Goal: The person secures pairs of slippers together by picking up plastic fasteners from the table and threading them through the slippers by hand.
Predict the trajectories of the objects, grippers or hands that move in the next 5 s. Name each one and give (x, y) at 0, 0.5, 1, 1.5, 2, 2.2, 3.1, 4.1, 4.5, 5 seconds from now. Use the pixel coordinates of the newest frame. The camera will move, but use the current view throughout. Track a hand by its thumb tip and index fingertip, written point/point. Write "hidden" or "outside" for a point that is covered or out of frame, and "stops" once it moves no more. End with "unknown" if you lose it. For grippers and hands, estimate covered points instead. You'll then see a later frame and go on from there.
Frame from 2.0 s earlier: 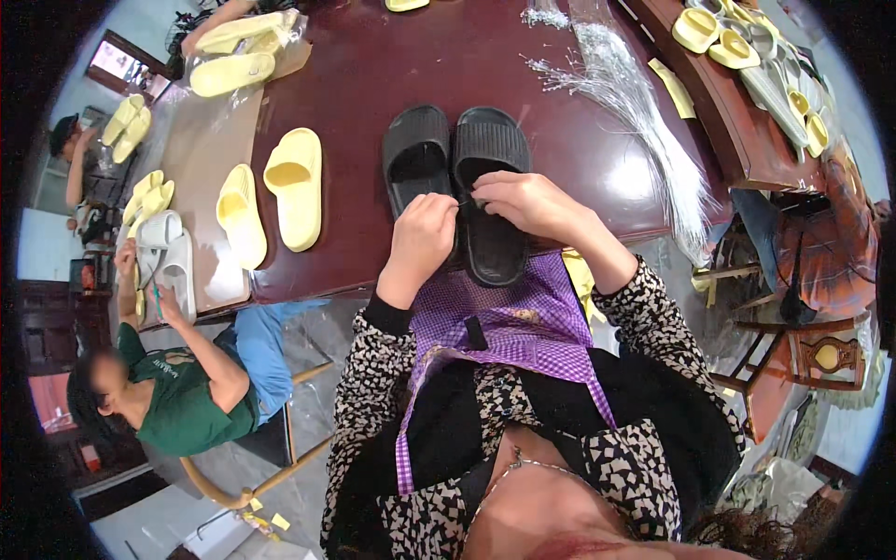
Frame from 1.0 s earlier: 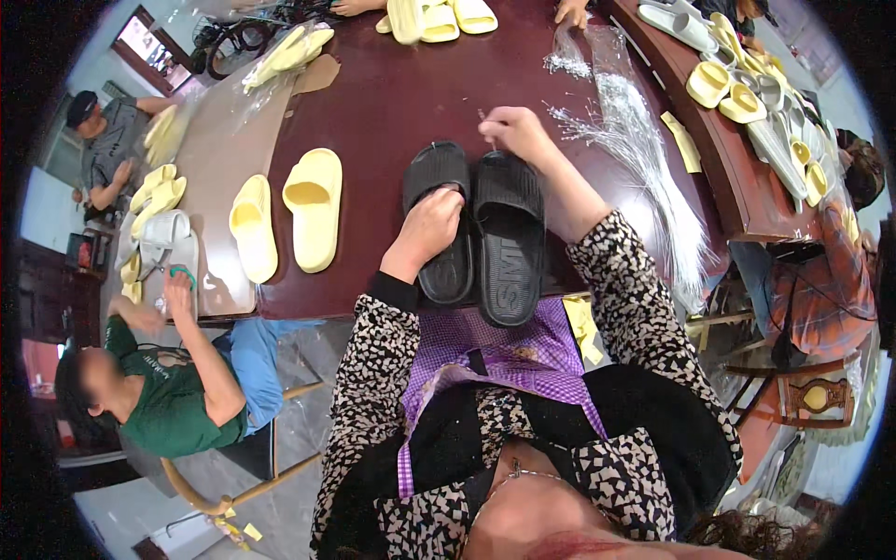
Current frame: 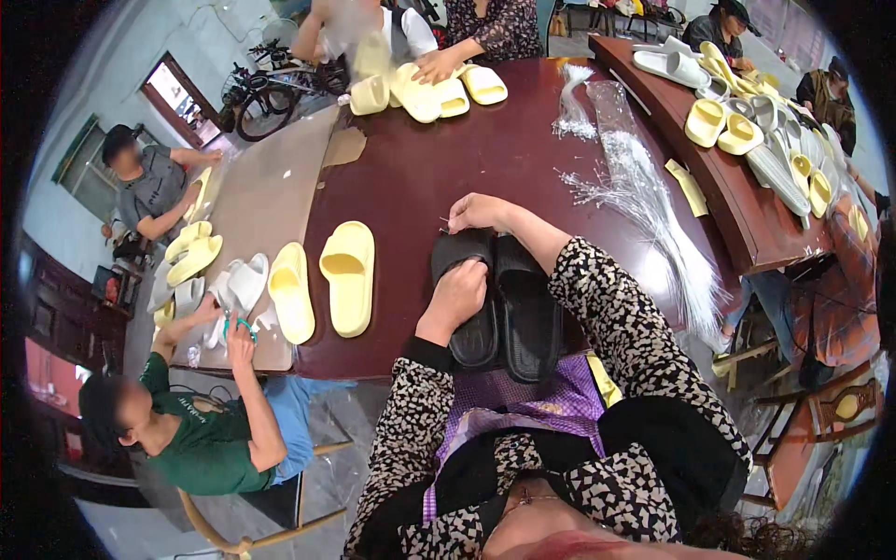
black slipper: (465, 297) (464, 293) (476, 298) (476, 298) (476, 298) (476, 298) (476, 298) (476, 298) (493, 280) (527, 266)
black slipper: (529, 305) (529, 305) (529, 305) (529, 305) (529, 305) (529, 305) (529, 305) (546, 280) (545, 264) (575, 231)
yellow slipper: (291, 291) (291, 291) (291, 291) (291, 291) (291, 291) (291, 291) (291, 291) (380, 259) (381, 260) (393, 272)
yellow slipper: (349, 277) (349, 277) (349, 277) (349, 277) (349, 277) (349, 277) (349, 277) (349, 277) (430, 261) (439, 260)
thin plastic fastener: (447, 225) (453, 207) (477, 206) (486, 206) (482, 212) (483, 215) (482, 219) (521, 222) (514, 215) hidden
left hand: (482, 277)/(483, 273) (479, 277)/(481, 270) (472, 215)/(471, 207) (475, 213)/(477, 214) (474, 211)/(477, 212) (475, 212)/(478, 214) (475, 219)/(478, 219) (384, 263)/(362, 251) (413, 258)/(396, 252) (421, 260)/(408, 267)
right hand: (449, 227)/(450, 229) (454, 213)/(454, 218) (481, 209)/(480, 213) (497, 206)/(490, 212) (492, 218)/(489, 222) (492, 220)/(490, 223) (490, 223)/(489, 225) (550, 282)/(547, 270) (513, 269)/(529, 246) (544, 238)/(554, 231)

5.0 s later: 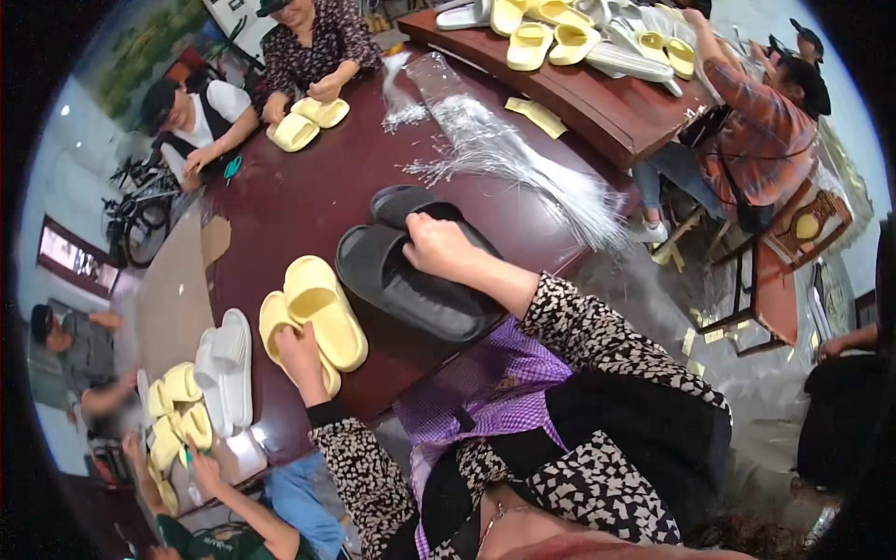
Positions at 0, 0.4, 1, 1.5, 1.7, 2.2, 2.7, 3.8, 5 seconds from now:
black slipper: (406, 284) (514, 82) (567, 43) stops
black slipper: (437, 224) (570, 101) (615, 19) stops
yellow slipper: (294, 343) (293, 338) (311, 333) (299, 339) (281, 335) stops
yellow slipper: (326, 311) (323, 309) (336, 290) (322, 292) (302, 291) stops
thin plastic fastener: hidden hidden hidden hidden hidden (401, 185) (405, 194) (308, 219) (314, 267)
left hand: (308, 324)/(300, 336) (308, 317)/(294, 327) (326, 310)/(309, 311) (318, 317)/(306, 312) (340, 278)/(331, 270) (402, 200)/(398, 201) (390, 203)/(391, 204) (228, 270)/(229, 269) (256, 340)/(252, 332)
right hand: (409, 245)/(418, 231) (542, 51)/(548, 52) (446, 162)/(440, 159) (432, 167)/(424, 168) (426, 169)/(419, 170) (410, 192)/(409, 189) (423, 189)/(421, 189) (468, 166)/(468, 160) (357, 241)/(351, 237)

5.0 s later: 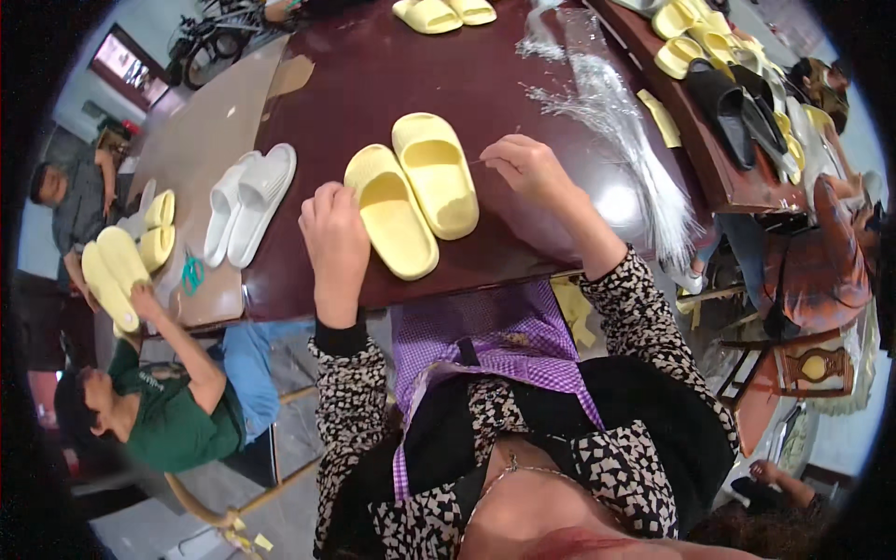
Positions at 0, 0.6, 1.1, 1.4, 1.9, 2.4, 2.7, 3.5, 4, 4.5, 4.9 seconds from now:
yellow slipper: (391, 211) (391, 211) (391, 211) (391, 211) (388, 226) (394, 231) (396, 239) (399, 238) (415, 238) (435, 245) (435, 245)
thin plastic fastener: (445, 165) (479, 186) (473, 249) (445, 241) (423, 179) (442, 123) (439, 124) (358, 159) (420, 147) (427, 133) (441, 122)
left hand: (351, 205)/(350, 196) (452, 210)/(450, 200) (443, 277)/(442, 270) (426, 250)/(427, 245) (406, 209)/(404, 209) (417, 211)/(414, 212) (423, 214)/(420, 213) (417, 215)/(416, 212) (423, 223)/(422, 211) (432, 156)/(428, 142) (441, 150)/(444, 146)
right hand: (492, 162)/(488, 157) (500, 185)/(490, 177) (494, 238)/(484, 233) (472, 222)/(465, 220) (450, 170)/(442, 167) (450, 119)/(470, 124) (450, 119)/(467, 126) (370, 161)/(372, 158) (422, 128)/(421, 133) (441, 140)/(440, 141) (453, 133)/(448, 134)

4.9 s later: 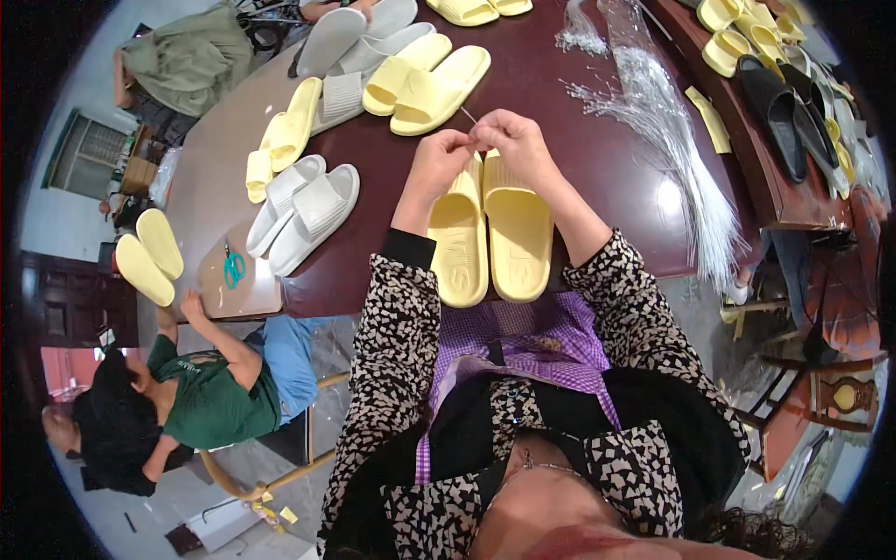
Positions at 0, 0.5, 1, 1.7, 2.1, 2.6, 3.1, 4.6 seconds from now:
yellow slipper: (518, 227) (518, 227) (518, 227) (518, 227) (518, 227) (518, 227) (518, 227) (516, 199)
thin plastic fastener: (470, 122) (467, 130) (467, 142) (466, 147) (468, 148) (470, 146) (471, 146) hidden
left hand: (472, 147)/(476, 143) (462, 140)/(464, 141) (458, 144)/(457, 139) (457, 143)/(459, 143) (457, 147)/(457, 146) (462, 144)/(463, 142) (465, 146)/(466, 144) (386, 205)/(378, 195)
right hand: (480, 131)/(477, 133) (480, 138)/(477, 139) (483, 148)/(482, 149) (483, 152)/(481, 154) (484, 151)/(482, 153) (480, 147)/(480, 148) (483, 147)/(483, 149) (493, 202)/(509, 199)

